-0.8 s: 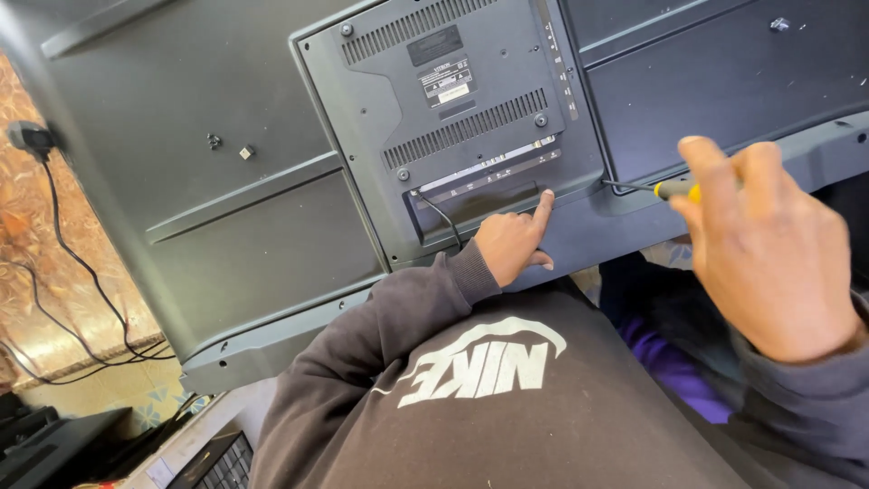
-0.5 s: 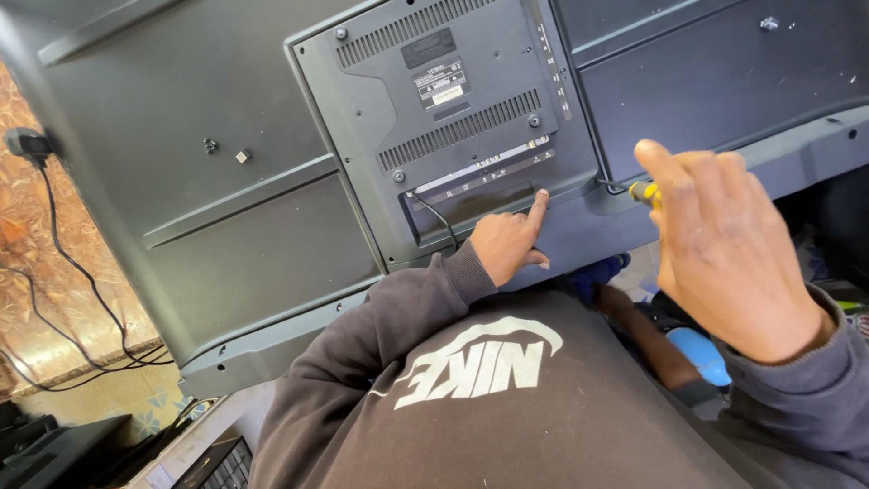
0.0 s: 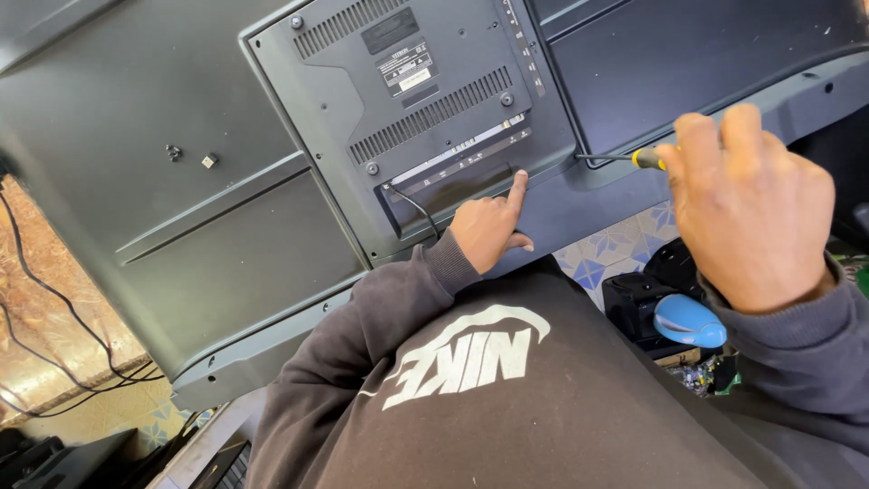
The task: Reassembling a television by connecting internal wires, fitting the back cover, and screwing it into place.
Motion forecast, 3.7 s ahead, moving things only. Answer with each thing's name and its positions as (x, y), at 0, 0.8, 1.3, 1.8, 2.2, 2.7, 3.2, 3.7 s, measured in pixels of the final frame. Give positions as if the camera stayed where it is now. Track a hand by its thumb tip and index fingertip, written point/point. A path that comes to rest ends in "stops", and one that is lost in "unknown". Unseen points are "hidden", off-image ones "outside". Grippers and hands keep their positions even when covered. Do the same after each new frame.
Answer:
yellow and grey screwdriver: (646, 159) (650, 165) (648, 157) (688, 223) (624, 226) (641, 225) stops
small black screw: hidden hidden hidden (463, 200) (467, 199) (475, 183) (477, 188) (479, 191)
left hand: (531, 246)/(522, 176) (534, 249)/(524, 177) (536, 247)/(525, 175) (446, 182)/(468, 147) (440, 182)/(470, 146) (473, 191)/(491, 174) (480, 198)/(480, 180) (483, 200)/(483, 185)
right hand: (653, 151)/(697, 160) (650, 159)/(712, 171) (665, 149)/(696, 132) (802, 274)/(770, 230) (737, 251)/(775, 218) (762, 250)/(808, 221) (770, 256)/(810, 226) (764, 256)/(795, 225)

